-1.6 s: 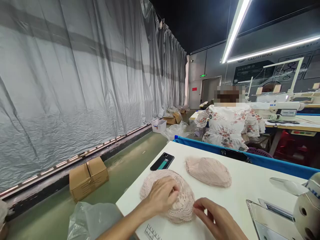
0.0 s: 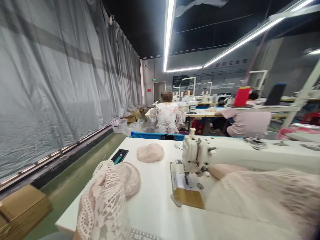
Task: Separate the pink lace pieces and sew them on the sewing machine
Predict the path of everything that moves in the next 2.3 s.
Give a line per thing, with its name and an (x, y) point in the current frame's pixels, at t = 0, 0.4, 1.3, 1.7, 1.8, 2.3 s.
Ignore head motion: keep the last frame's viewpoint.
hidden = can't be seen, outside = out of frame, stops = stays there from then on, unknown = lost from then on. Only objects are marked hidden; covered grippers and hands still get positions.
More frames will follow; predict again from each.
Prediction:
pink lace piece: hidden (181, 219) (173, 194) (171, 187) (171, 187) hidden
pink lace piece: hidden (233, 231) (235, 212) (236, 206) stops
sheer pink mesh piece: hidden (237, 176) (237, 176) (237, 176) (237, 176) (242, 181)

